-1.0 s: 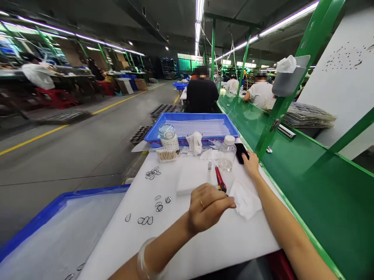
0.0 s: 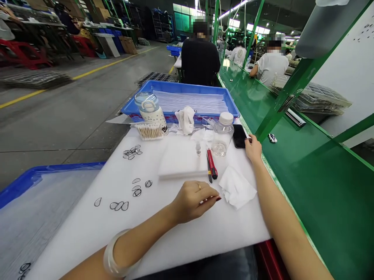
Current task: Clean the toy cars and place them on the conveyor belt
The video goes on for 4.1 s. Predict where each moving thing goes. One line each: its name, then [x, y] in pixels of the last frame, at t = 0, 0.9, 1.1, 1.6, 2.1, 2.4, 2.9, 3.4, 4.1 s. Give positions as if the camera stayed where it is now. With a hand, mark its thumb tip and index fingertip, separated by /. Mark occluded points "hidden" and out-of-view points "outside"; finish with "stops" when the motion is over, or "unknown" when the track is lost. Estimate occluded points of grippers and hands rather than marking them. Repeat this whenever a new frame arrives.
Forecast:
left hand: [217, 195]/[218, 199] [217, 204]/[217, 204] stops
right hand: [246, 140]/[247, 135] [243, 141]/[242, 134] [246, 144]/[242, 137] [251, 146]/[248, 140] [246, 145]/[246, 135] [242, 136]/[247, 134] [244, 135]/[242, 130] [244, 135]/[241, 128] [239, 137]/[239, 134]

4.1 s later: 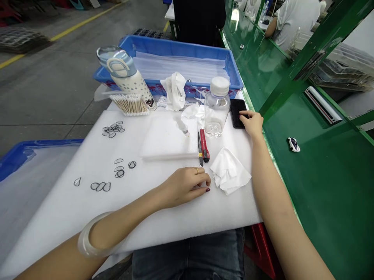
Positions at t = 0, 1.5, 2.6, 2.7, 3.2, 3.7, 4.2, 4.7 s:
right hand: [240, 116]/[240, 112] [247, 117]/[245, 106] [240, 113]/[244, 103] [246, 111]/[245, 103] [239, 114]/[238, 108] [244, 115]/[244, 102] [242, 116]/[244, 104] [245, 117]/[247, 103]

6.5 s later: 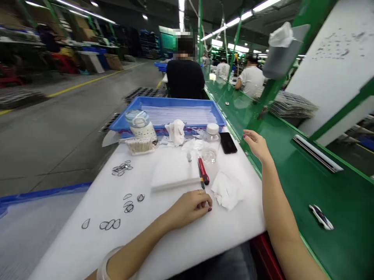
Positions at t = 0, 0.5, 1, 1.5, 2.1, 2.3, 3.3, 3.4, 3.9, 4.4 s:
black and white toy car: [321, 217] [323, 221] [228, 200] [194, 231] [204, 235] [203, 234] [202, 234] [202, 235] [201, 234] [202, 237]
clear plastic syringe: [189, 158] [189, 158] [189, 158] [187, 159] [199, 193] [205, 197] [215, 213] [216, 213] [219, 212] [212, 210]
left hand: [207, 208]/[210, 209] [214, 212]/[213, 211] [190, 245]/[191, 211] [195, 252]/[195, 224] [204, 244]/[198, 226] [205, 242]/[198, 225] [203, 237]/[198, 231] [202, 237]/[198, 230] [202, 237]/[198, 229] [205, 241]/[198, 229]
right hand: [243, 139]/[242, 134] [330, 231]/[329, 219] [238, 215]/[227, 205] [189, 164]/[191, 160] [200, 193]/[203, 204] [196, 199]/[200, 208] [228, 195]/[215, 230] [229, 195]/[215, 231] [232, 194]/[216, 231] [206, 187]/[202, 219]

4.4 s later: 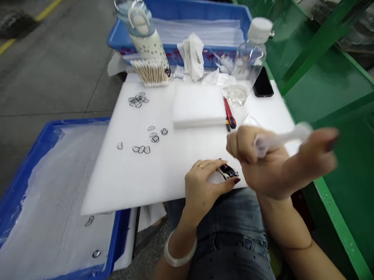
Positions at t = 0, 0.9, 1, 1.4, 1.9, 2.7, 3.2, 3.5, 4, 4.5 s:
black and white toy car: [228, 172] [218, 161] stops
clear plastic syringe: [272, 142] [206, 83] stops
white wiping cloth: [252, 121] [256, 136] [254, 137] [236, 167] [233, 174] [265, 33] [289, 87] [299, 109] [296, 112] [299, 112]
clear bottle with white cap: [248, 63] [248, 63] [248, 63] [248, 63] [248, 63] [253, 64] [298, 77] [322, 84] [310, 89] [306, 91]
small black-rimmed clear window piece: [164, 131] [164, 131] [164, 131] [164, 131] [164, 131] [164, 131] [164, 131] [164, 131] [165, 128] [165, 144]
left hand: [234, 175]/[227, 165] [222, 166]/[220, 149] [227, 163]/[223, 145] [232, 152]/[229, 169] [214, 149]/[214, 167] [192, 151]/[198, 157] [195, 154]/[202, 159] [200, 161]/[207, 160] [163, 129]/[167, 129] [167, 144]/[167, 148]

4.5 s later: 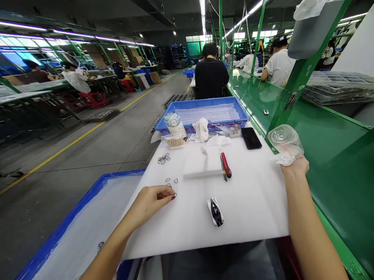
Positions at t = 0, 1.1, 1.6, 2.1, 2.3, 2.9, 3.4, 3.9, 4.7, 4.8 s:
white wiping cloth: [286, 159] [287, 138] [287, 160] [281, 161] [281, 161] [288, 162] [218, 201] [212, 206] [231, 203] [232, 203]
clear bottle with white cap: [286, 142] [235, 136] stops
small black-rimmed clear window piece: [175, 194] [177, 211] stops
small black-rimmed clear window piece: [167, 180] [168, 181] [175, 192] [187, 212] [193, 221] [208, 213] [204, 212] [205, 212] [207, 216] [205, 216]
left hand: [175, 195]/[175, 199] [167, 180]/[171, 182] [170, 192]/[178, 189] [185, 215]/[198, 215] [188, 212]/[197, 215] [205, 212]/[206, 208] [200, 211]/[206, 208] [202, 212]/[206, 210] [205, 216]/[206, 211] [206, 216]/[205, 211]
right hand: [300, 148]/[293, 146] [301, 105]/[301, 116] [299, 140]/[300, 147] [290, 140]/[292, 146] [291, 140]/[293, 146] [298, 136]/[302, 145] [218, 204]/[213, 205] [214, 213]/[206, 210] [234, 207]/[226, 207] [236, 203]/[230, 204]

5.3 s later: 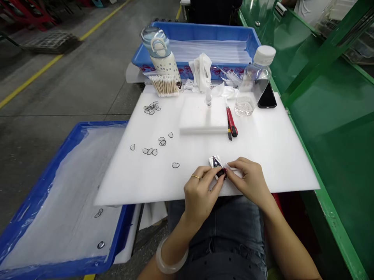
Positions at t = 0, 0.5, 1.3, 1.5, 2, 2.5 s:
left hand: [220, 174]/[221, 168] [217, 173]/[216, 163] [218, 173]/[220, 161] stops
right hand: [227, 168]/[224, 169] [225, 167]/[223, 168] [233, 167]/[229, 168] [235, 173]/[228, 169] [234, 171]/[228, 168] [232, 167]/[228, 165]

